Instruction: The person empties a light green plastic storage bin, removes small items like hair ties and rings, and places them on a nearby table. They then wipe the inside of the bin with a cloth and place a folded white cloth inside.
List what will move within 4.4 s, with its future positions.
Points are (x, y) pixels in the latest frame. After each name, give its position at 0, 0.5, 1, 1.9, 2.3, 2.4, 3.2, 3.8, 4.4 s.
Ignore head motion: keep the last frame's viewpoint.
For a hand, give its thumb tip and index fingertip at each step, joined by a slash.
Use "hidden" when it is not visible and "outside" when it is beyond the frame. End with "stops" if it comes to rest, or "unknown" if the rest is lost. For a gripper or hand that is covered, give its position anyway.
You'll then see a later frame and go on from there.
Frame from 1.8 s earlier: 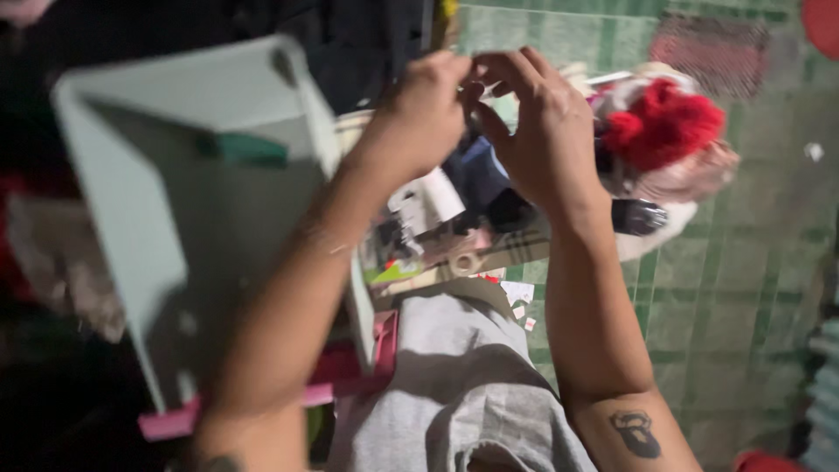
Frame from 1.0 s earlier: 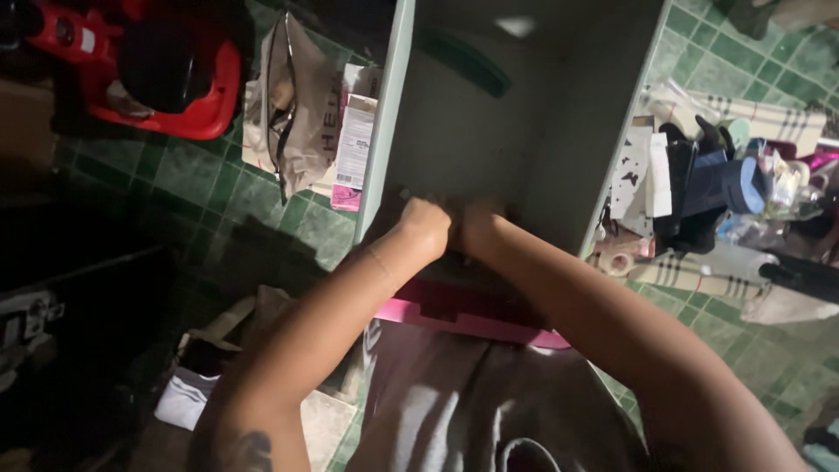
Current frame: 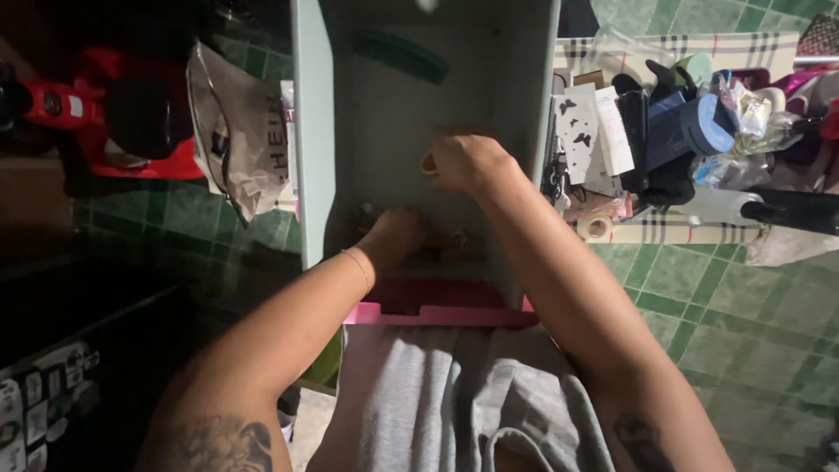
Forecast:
small orange cup: (430, 163) (428, 164) (424, 165) (795, 171) (678, 252) (678, 254) (660, 283) (673, 289) (677, 286)
bunch of gold watch and accessories: (426, 244) (420, 244) (426, 245) (600, 146) (737, 187) (714, 167) (665, 264) (624, 278) (633, 264)
left hand: (416, 234)/(419, 232) (411, 243)/(410, 243) (409, 247)/(412, 243) (550, 186)/(550, 162) (679, 204)/(675, 183) (672, 191)/(664, 170) (633, 280)/(631, 271) (601, 294)/(593, 281) (608, 259)/(608, 250)
right hand: (437, 184)/(430, 165) (433, 187)/(428, 166) (431, 186)/(425, 165) (761, 196)/(833, 150) (667, 268)/(697, 248) (665, 270)/(692, 249) (649, 279)/(671, 263) (658, 293)/(679, 275) (663, 287)/(687, 274)

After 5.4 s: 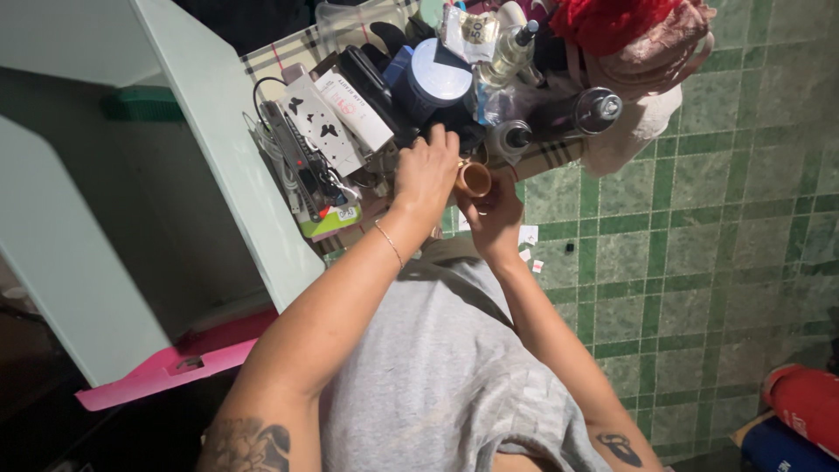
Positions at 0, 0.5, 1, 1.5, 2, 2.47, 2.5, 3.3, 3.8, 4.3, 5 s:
small orange cup: (475, 180) (473, 177) (459, 231) (441, 220) (464, 205) (479, 189) (473, 182) (474, 121) (505, 105) stops
bunch of gold watch and accessories: (456, 165) (461, 160) (467, 154) (470, 155) (472, 150) (455, 149) stops
left hand: (440, 164)/(440, 149) (457, 170)/(452, 146) (446, 162)/(444, 158) (443, 164)/(444, 159) (443, 167)/(443, 162) (435, 159)/(444, 151) (432, 158)/(442, 148) (395, 126)/(409, 109) (283, 145)/(282, 101) (270, 158)/(272, 153) (306, 245)/(321, 237)
right hand: (458, 193)/(477, 178) (455, 185)/(473, 174) (458, 229)/(467, 204) (440, 225)/(443, 202) (455, 216)/(460, 195) (458, 203)/(478, 180) (456, 199)/(477, 176) (459, 161)/(470, 100) (331, 160)/(307, 128) (179, 138)/(181, 127) (189, 135)/(189, 123)

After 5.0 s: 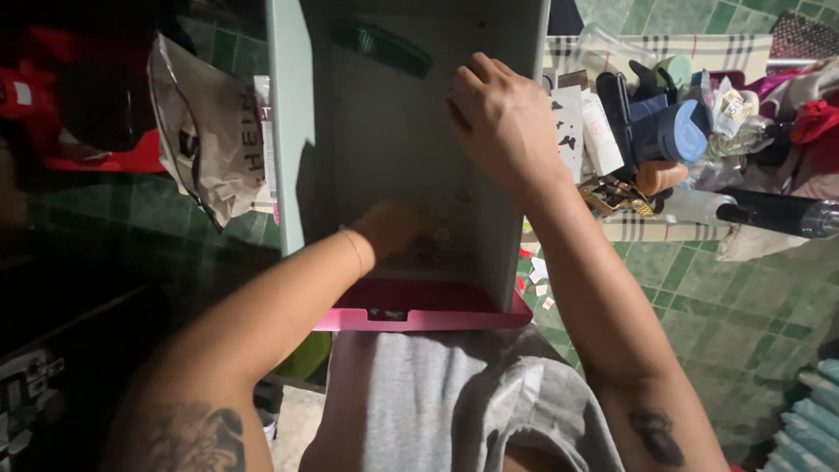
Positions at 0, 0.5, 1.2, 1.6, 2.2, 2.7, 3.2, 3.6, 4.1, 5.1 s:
bunch of small hair ties: (433, 244) (433, 244) hidden hidden hidden (446, 217) (442, 187) (467, 183) (473, 197) hidden
clear pen with black tip: hidden hidden hidden hidden hidden (430, 203) (412, 142) (447, 164) (421, 183) (437, 164)
small clear plastic ring: hidden hidden hidden hidden hidden hidden (460, 169) (462, 171) (466, 173) (492, 171)
left hand: (425, 234)/(438, 230) (410, 244)/(415, 243) (430, 235)/(437, 230) (443, 222)/(463, 199) (440, 248)/(436, 244) (440, 223)/(451, 217) (439, 178)/(450, 169) (447, 183)/(460, 152) (454, 187)/(466, 153) (482, 184)/(488, 152)
right hand: (451, 106)/(466, 97) (450, 107)/(463, 94) (447, 111)/(462, 91) (447, 112)/(461, 93) (445, 110)/(462, 92) (467, 92)/(461, 77) (477, 129)/(442, 132) (481, 134)/(442, 125) (496, 133)/(436, 123) (524, 160)/(490, 172)

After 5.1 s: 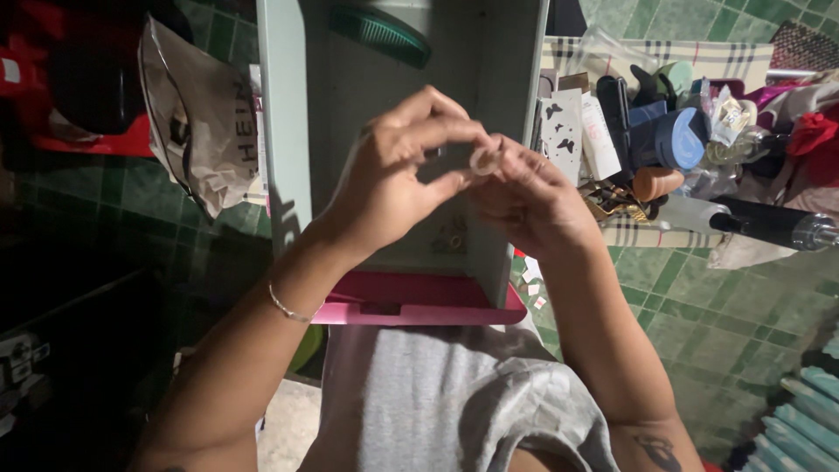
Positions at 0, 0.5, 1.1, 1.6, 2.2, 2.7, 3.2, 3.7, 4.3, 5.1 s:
clear pen with black tip: (430, 153) hidden hidden hidden (497, 147) (512, 141) (490, 111) (430, 200) (412, 193) (426, 170)
small clear plastic ring: (485, 161) (539, 147) (535, 149) (525, 133) hidden hidden (521, 140) (554, 144) (538, 147) (498, 170)
left hand: (475, 175)/(481, 141) (428, 219)/(427, 218) (438, 234)/(432, 227) (429, 135)/(423, 123) (511, 135)/(491, 136) (507, 125)/(499, 126) (501, 130)/(493, 117) (427, 202)/(428, 199) (431, 221)/(427, 217) (496, 167)/(498, 164)
right hand: (517, 151)/(484, 163) (566, 144)/(523, 158) (558, 143)/(519, 160) (548, 131)/(515, 153) (526, 149)/(512, 157) (540, 145)/(517, 168) (551, 136)/(512, 155) (579, 138)/(535, 153) (566, 136)/(523, 156) (518, 146)/(484, 170)

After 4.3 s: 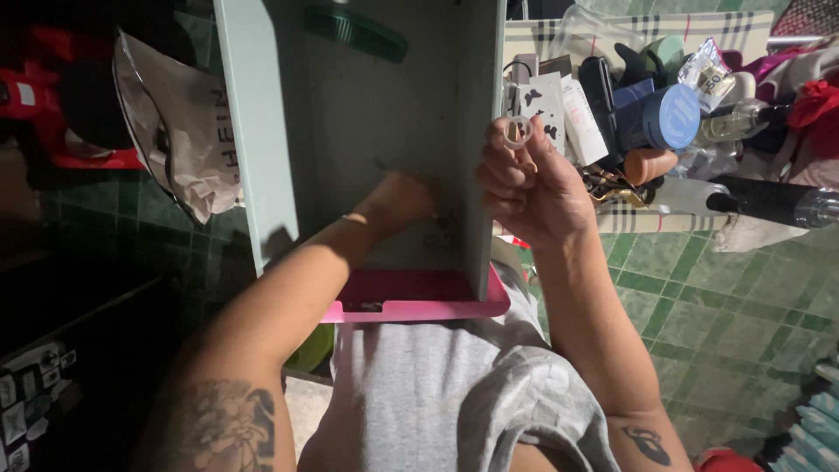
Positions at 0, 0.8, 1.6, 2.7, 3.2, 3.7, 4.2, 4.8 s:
clear pen with black tip: (406, 186) (392, 157) (407, 162) (712, 251) (706, 230) (681, 207) (334, 122) (330, 119)
small clear plastic ring: (516, 131) (473, 157) (456, 142) hidden hidden (696, 200) (359, 102) (337, 113)
left hand: (426, 214)/(422, 209) (462, 152)/(463, 148) (461, 167)/(464, 125) (709, 261)/(716, 238) (716, 248)/(721, 220) (692, 223)/(716, 185) (376, 113)/(359, 92) (346, 116)/(328, 106)
right hand: (545, 120)/(501, 141) (498, 132)/(465, 158) (528, 106)/(458, 142) (649, 235)/(641, 219) (665, 232)/(649, 209) (684, 234)/(677, 229) (421, 221)/(421, 215) (381, 229)/(374, 228)

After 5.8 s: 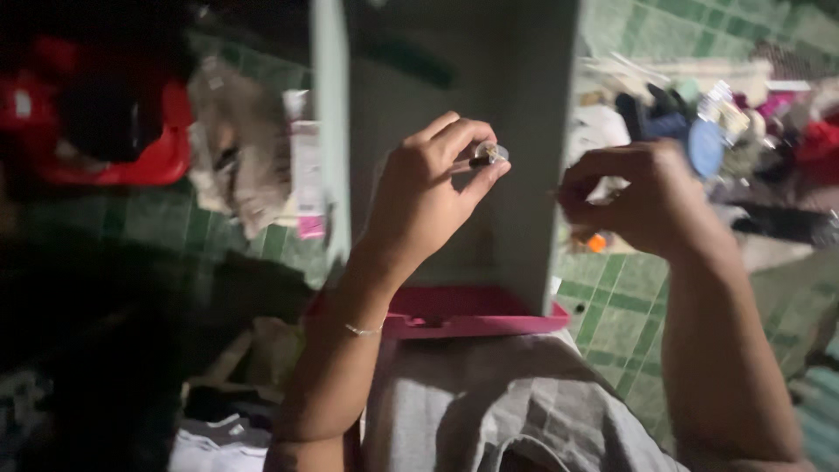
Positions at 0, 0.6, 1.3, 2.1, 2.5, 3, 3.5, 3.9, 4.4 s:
clear pen with black tip: (464, 165) (707, 262) (661, 252) (660, 216) (660, 193) hidden hidden hidden hidden
small clear plastic ring: (489, 153) (711, 260) hidden hidden hidden hidden hidden hidden hidden
left hand: (506, 166)/(492, 145) (707, 269)/(717, 248) (658, 257)/(661, 245) (624, 266)/(616, 260) (657, 208)/(656, 193) (649, 184)/(643, 183) (670, 103)/(679, 93) (435, 97)/(435, 69) (438, 54)/(423, 50)
right hand: (568, 206)/(565, 186) (670, 250)/(671, 250) (642, 262)/(659, 248) (653, 245)/(667, 242) (678, 261)/(697, 258) (650, 231)/(674, 221) (669, 203)/(688, 188) (531, 147)/(534, 124) (539, 119)/(536, 102)

